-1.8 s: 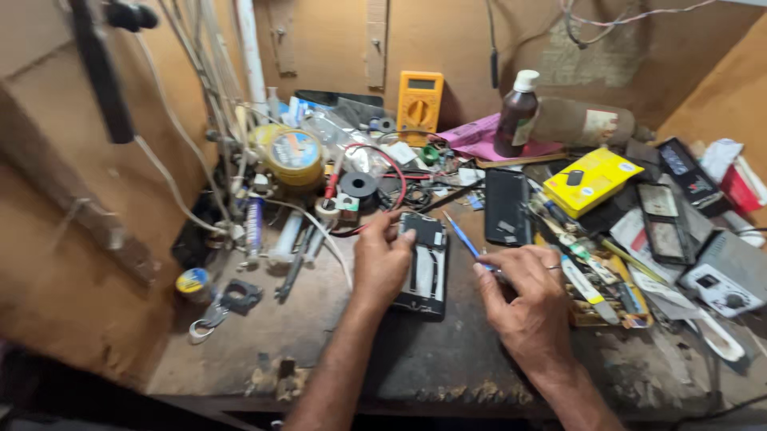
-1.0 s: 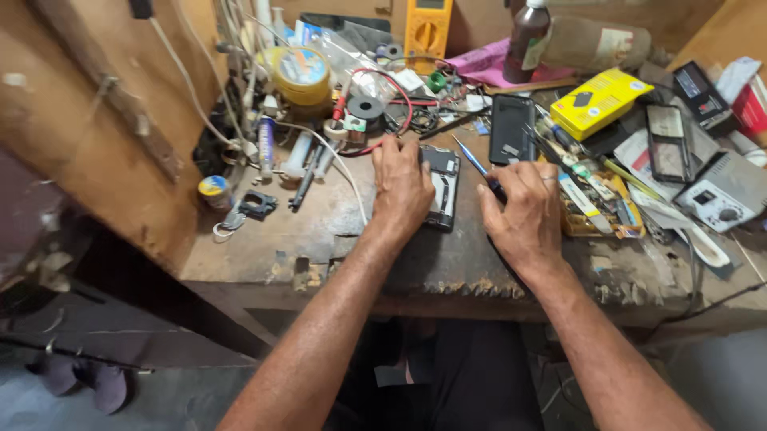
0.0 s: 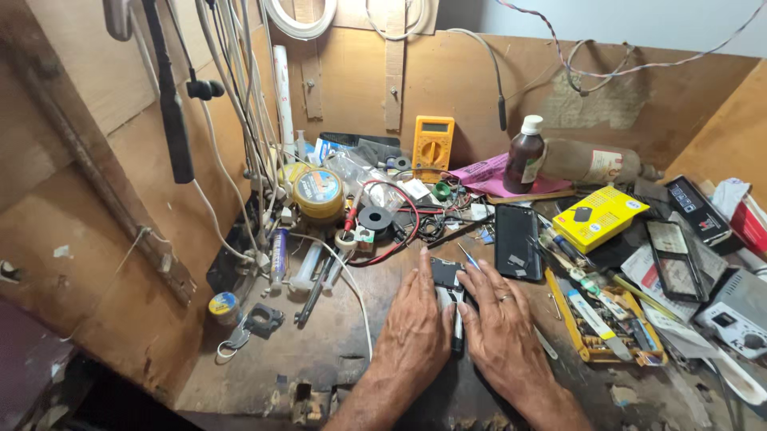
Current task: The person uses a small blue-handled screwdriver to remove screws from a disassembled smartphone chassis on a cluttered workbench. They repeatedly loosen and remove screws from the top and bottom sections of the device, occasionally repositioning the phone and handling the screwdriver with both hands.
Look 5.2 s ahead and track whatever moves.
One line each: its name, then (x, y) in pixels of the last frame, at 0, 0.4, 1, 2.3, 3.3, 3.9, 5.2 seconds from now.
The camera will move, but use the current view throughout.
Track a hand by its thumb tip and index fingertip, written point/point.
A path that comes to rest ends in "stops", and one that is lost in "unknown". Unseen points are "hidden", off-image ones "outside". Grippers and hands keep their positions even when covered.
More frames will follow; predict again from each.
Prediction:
blue-handled screwdriver: (471, 260) (471, 260) (471, 260) (471, 260) (471, 260) (480, 278) (574, 313)
left hand: (449, 308)/(417, 250) (448, 306)/(414, 247) (446, 303)/(415, 248) (441, 304)/(429, 264) (434, 306)/(428, 275) stops
right hand: (462, 306)/(467, 272) (456, 302)/(465, 272) (459, 299)/(463, 280) (459, 300)/(464, 273) (454, 298)/(451, 278) (489, 295)/(495, 287) (593, 291)/(604, 301)

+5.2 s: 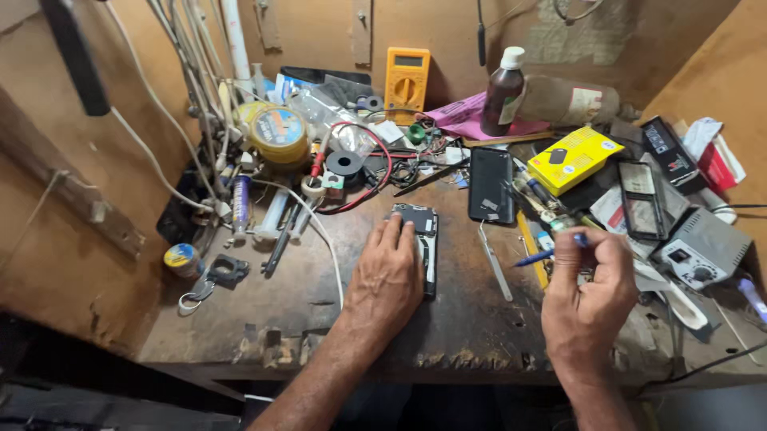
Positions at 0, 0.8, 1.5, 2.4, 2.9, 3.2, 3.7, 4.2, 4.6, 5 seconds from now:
blue-handled screwdriver: (542, 255) (493, 255) (505, 250) (484, 261) (484, 261) (484, 261) (485, 262) (486, 261) stops
open smartphone chassis: (421, 249) (418, 247) (414, 245) (398, 256) (398, 256) (398, 256) (398, 256) (398, 256) (413, 256) (410, 253)
black phone back cover: (491, 186) (491, 186) (491, 186) (481, 192) (404, 155) (393, 163) stops
metal tweezers: (495, 263) (466, 244) (453, 221) stops
left hand: (414, 255)/(407, 223) (442, 275)/(407, 226) (441, 272)/(406, 228) (449, 198)/(443, 190) (376, 171)/(367, 169) (360, 166)/(356, 171) (465, 210)/(475, 175) (452, 217)/(466, 186) (412, 235)/(408, 198) (417, 269)/(386, 218)
right hand: (561, 233)/(571, 243) (478, 260)/(496, 264) (496, 248)/(507, 253) (477, 263)/(491, 250) (477, 258)/(490, 255) (476, 258)/(490, 258) (481, 263)/(497, 246) (480, 261)/(494, 259) stops

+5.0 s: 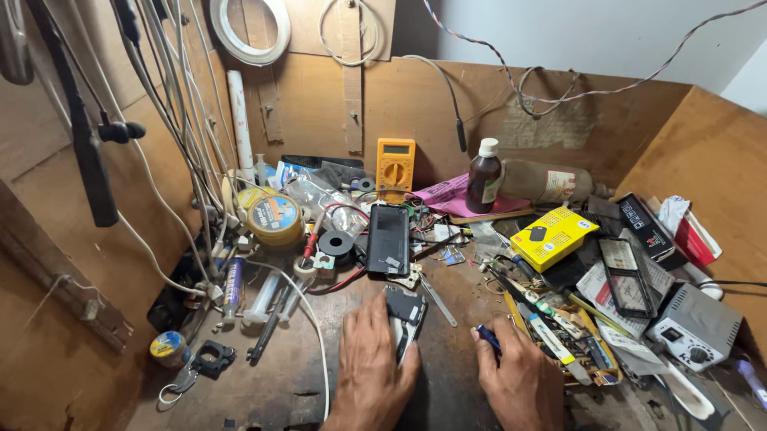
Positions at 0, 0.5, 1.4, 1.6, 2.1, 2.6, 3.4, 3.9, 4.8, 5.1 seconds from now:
blue-handled screwdriver: (488, 338) (500, 305) (486, 279) (481, 277) (423, 289) (449, 282) stops
left hand: (411, 347)/(378, 293) (411, 350)/(379, 296) (419, 349)/(383, 298) (419, 350)/(390, 302) (422, 349)/(398, 306) stops
right hand: (477, 333)/(494, 336) (490, 306)/(499, 305) (479, 286)/(493, 289) (473, 280)/(485, 281) (417, 296)/(427, 289) (436, 281)/(442, 278) (447, 271)/(463, 251) (447, 276)/(460, 252) stops

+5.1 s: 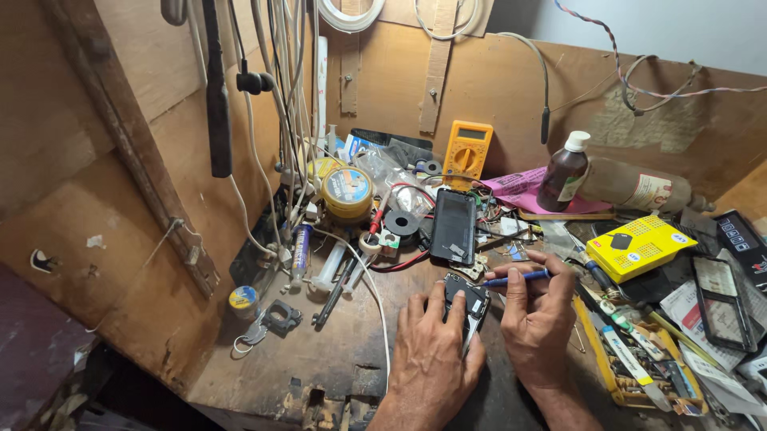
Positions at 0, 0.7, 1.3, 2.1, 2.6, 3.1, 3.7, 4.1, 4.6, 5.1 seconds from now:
blue-handled screwdriver: (512, 279) (515, 280) (483, 275) (486, 274) (503, 277) (484, 277) (490, 278) (482, 278) (481, 278) (495, 276)
right hand: (511, 273)/(528, 255) (513, 273)/(534, 255) (461, 280)/(479, 279) (474, 279)/(484, 278) (484, 277)/(491, 274) (469, 281)/(482, 277) (476, 282)/(485, 276) (470, 281)/(482, 276) (471, 282)/(481, 276) (479, 277)/(487, 275)

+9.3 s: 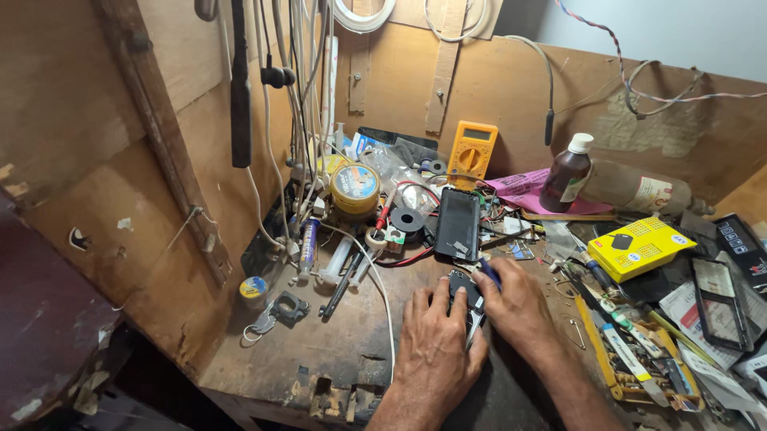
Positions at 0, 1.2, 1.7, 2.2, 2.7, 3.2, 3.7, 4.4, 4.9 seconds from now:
blue-handled screwdriver: (490, 273) (498, 275) (505, 272) (495, 274) (493, 277) (492, 272) (509, 283) (498, 284) (504, 280)
open smartphone chassis: (470, 312) (470, 313) (469, 312) (470, 312) (469, 313) (469, 313) (471, 302) (453, 324) (454, 323)
left hand: (479, 337)/(458, 291) (478, 337)/(458, 291) (478, 336)/(457, 291) (478, 334)/(458, 289) (477, 334)/(457, 289) (480, 336)/(458, 289) (483, 318)/(439, 279) (470, 290)/(454, 280) (465, 291)/(469, 277)
right hand: (478, 275)/(487, 272) (481, 276)/(489, 275) (482, 276)/(489, 275) (473, 280)/(484, 277) (474, 281)/(479, 275) (479, 272)/(487, 271) (495, 281)/(501, 286) (486, 284)/(493, 287) (487, 279)/(493, 279)

